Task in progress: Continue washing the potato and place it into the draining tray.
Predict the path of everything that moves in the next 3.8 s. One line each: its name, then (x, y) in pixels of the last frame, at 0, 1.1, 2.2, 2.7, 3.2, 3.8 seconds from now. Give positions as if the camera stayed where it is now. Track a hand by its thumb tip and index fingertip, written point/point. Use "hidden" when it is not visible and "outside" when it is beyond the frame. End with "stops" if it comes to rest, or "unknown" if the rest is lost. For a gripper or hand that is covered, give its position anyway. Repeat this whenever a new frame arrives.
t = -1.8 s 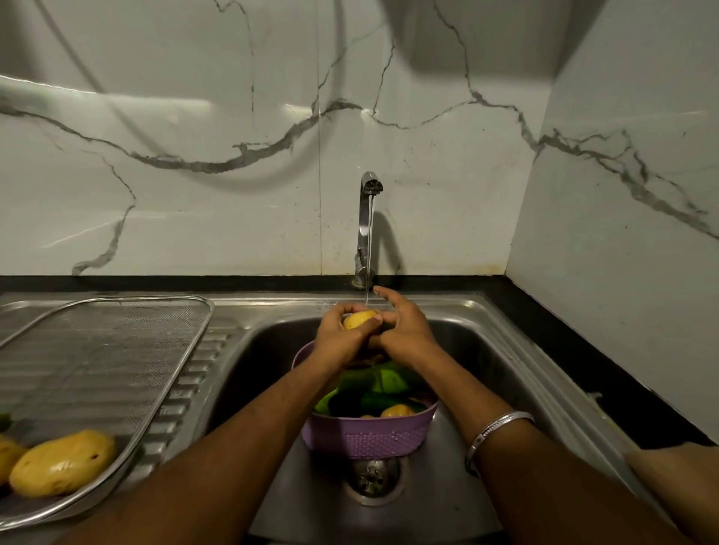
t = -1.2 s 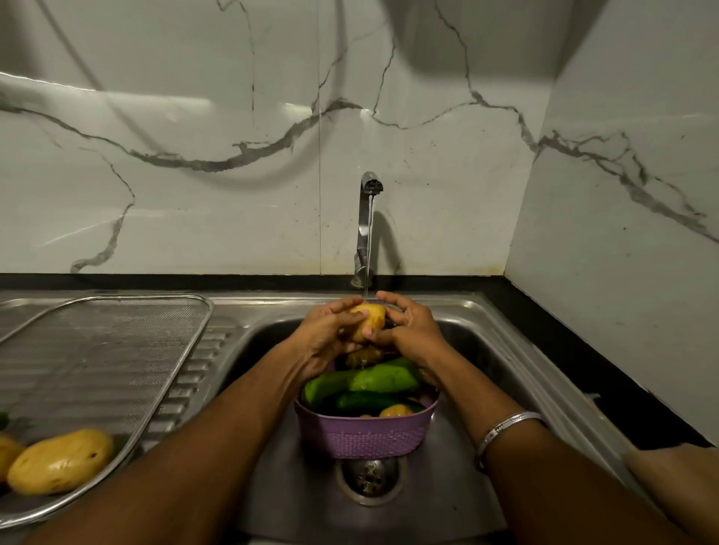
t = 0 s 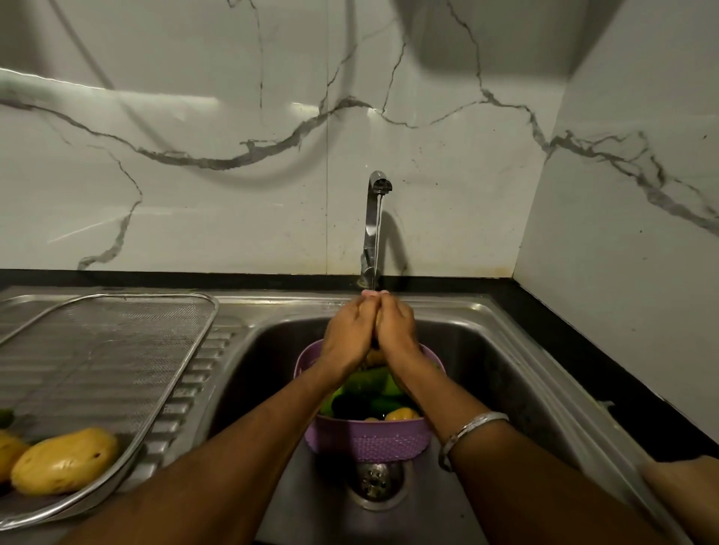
left hand: (371, 291)/(383, 300) (363, 295)/(372, 320) (352, 289)/(376, 333) (363, 295)/(372, 309) (366, 304)/(373, 315) (363, 299)/(379, 316)
right hand: (385, 293)/(369, 298) (391, 287)/(383, 320) (371, 291)/(371, 298) (390, 304)/(371, 326) (380, 290)/(372, 305) (384, 308)/(365, 328)

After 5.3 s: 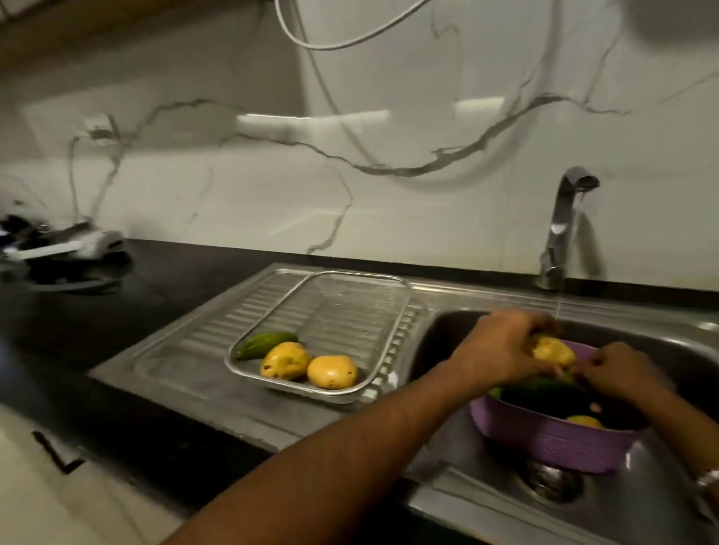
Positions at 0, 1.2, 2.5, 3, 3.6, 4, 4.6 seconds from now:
large yellow potato: (552, 354) (296, 370) stops
small round yellow potato: (584, 424) (584, 424) (572, 356) (549, 337) (557, 329) (553, 329) (550, 335)
left hand: (557, 375)/(550, 332) (363, 334)/(369, 310) (570, 383)/(581, 341) (564, 346)/(562, 329) (569, 342)/(568, 316) (563, 344)/(558, 315) (565, 353)/(560, 331)
right hand: (579, 373)/(592, 392) (577, 379)/(587, 399) (581, 334)/(579, 346) (544, 321)/(556, 332) (560, 313)/(564, 324) (562, 329)/(559, 325) (564, 336)/(557, 330)

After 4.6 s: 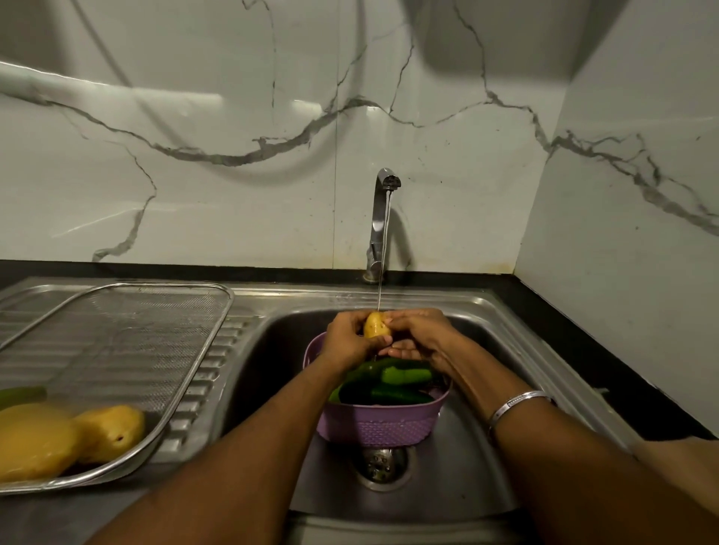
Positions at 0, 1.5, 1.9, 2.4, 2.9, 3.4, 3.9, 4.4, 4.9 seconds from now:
small round yellow potato: (376, 327) (384, 322) (387, 326) (386, 331) (384, 327) (391, 324) (382, 318) (391, 322) (381, 325)
left hand: (390, 342)/(384, 321) (372, 307)/(377, 314) (375, 315)/(381, 318) (376, 322)/(381, 326) (372, 312)/(379, 318) (382, 310)/(383, 313) (398, 321)/(384, 309) (378, 310)/(386, 312) (372, 301)/(375, 312)
right hand: (387, 326)/(382, 321) (373, 331)/(373, 310) (378, 334)/(378, 311) (377, 342)/(377, 315) (376, 338)/(377, 312) (378, 336)/(379, 307) (388, 338)/(379, 310) (381, 335)/(383, 310) (374, 340)/(376, 311)

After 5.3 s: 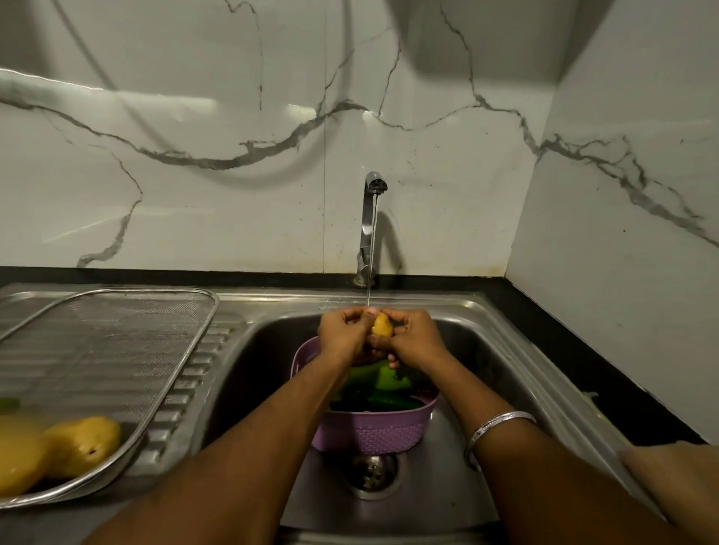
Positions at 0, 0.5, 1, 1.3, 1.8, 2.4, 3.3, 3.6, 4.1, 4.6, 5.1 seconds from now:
small round yellow potato: (381, 327) (382, 326) (379, 325) (373, 325) (375, 319) (362, 320) (366, 327) (365, 325) (367, 325) (363, 327) (364, 319)
left hand: (372, 312)/(374, 312) (373, 321)/(376, 317) (373, 315)/(378, 310) (366, 305)/(374, 310) (366, 295)/(368, 310) (364, 330)/(367, 306) (365, 334)/(367, 311) (365, 332)/(367, 314) (366, 334)/(368, 322) (362, 333)/(369, 326) (362, 324)/(368, 319)
right hand: (369, 340)/(370, 311) (368, 341)/(374, 316) (372, 342)/(366, 319) (360, 342)/(369, 307) (358, 344)/(365, 295) (365, 325)/(369, 302) (363, 311)/(366, 309) (369, 312)/(366, 309) (371, 308)/(368, 307) (363, 313)/(362, 312) (367, 305)/(368, 303)

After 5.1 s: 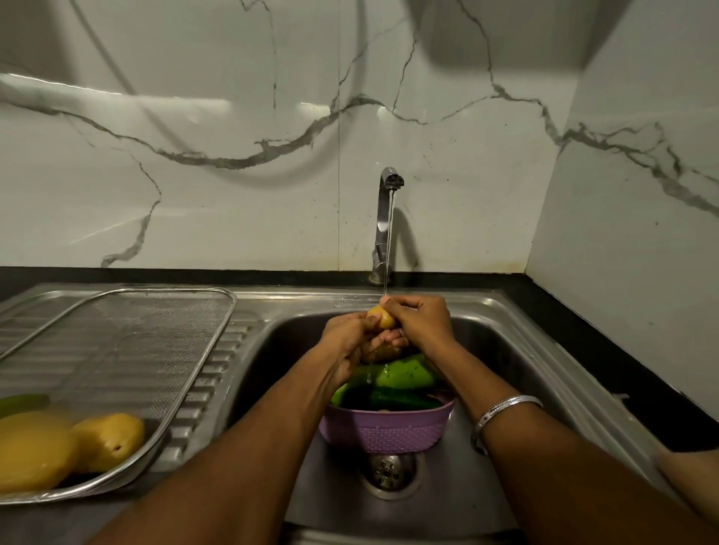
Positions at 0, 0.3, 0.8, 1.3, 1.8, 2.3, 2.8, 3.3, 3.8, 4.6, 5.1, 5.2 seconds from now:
small round yellow potato: (381, 317) (378, 320) (389, 318) (388, 315) (388, 313) (388, 316) (391, 325) (387, 304) (372, 310) (374, 349) (381, 333) (388, 297)
left hand: (379, 322)/(385, 317) (375, 328)/(383, 321) (392, 327)/(391, 299) (379, 302)/(387, 321) (375, 293)/(381, 318) (383, 311)/(386, 324) (391, 292)/(389, 306) (378, 284)/(393, 301) (361, 302)/(371, 302) (372, 347)/(376, 353) (370, 314)/(381, 321) (375, 283)/(389, 279)
right hand: (384, 303)/(385, 301) (383, 311)/(381, 305) (404, 295)/(392, 321) (404, 301)/(394, 324) (397, 301)/(381, 324) (400, 283)/(401, 318) (390, 293)/(376, 331) (404, 278)/(392, 315) (369, 311)/(369, 291) (377, 327)/(378, 355) (391, 300)/(390, 325) (413, 264)/(397, 290)

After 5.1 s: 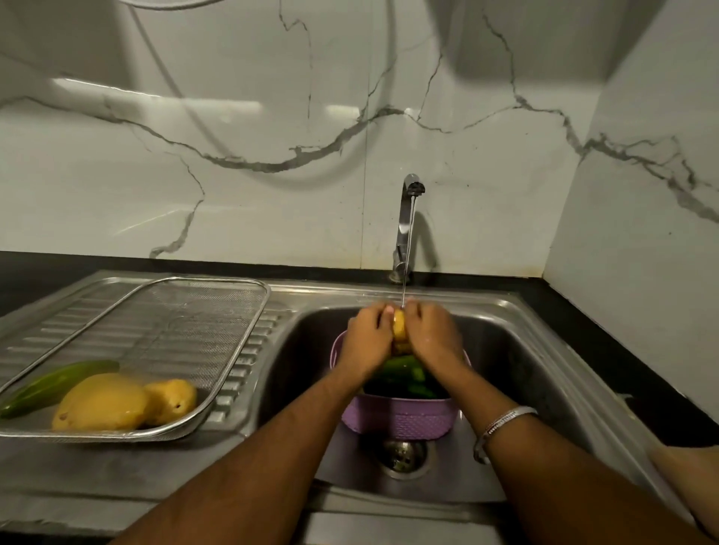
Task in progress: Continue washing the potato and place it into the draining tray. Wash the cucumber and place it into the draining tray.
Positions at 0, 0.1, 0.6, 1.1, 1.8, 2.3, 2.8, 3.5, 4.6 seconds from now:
small round yellow potato: (399, 326) (407, 293) (405, 328) (336, 313) (128, 350) (143, 367) stops
dark green cucumber: (404, 390) (404, 390) (404, 390) (404, 390) (404, 390) (404, 390) (404, 390) (404, 390) (421, 332)
left hand: (389, 308)/(400, 315) (395, 280)/(409, 276) (417, 343)/(410, 310) (345, 341)/(334, 295) (131, 365)/(140, 331) (191, 325)/(193, 313) (439, 340)/(432, 334) (376, 382)/(375, 365) (399, 288)/(421, 293)
right hand: (410, 297)/(407, 320) (431, 264)/(415, 287) (419, 305)/(414, 328) (407, 370)/(417, 374) (398, 382)/(403, 375) (393, 386)/(392, 366) (425, 362)/(416, 343) (429, 359)/(440, 346) (402, 355)/(407, 352)

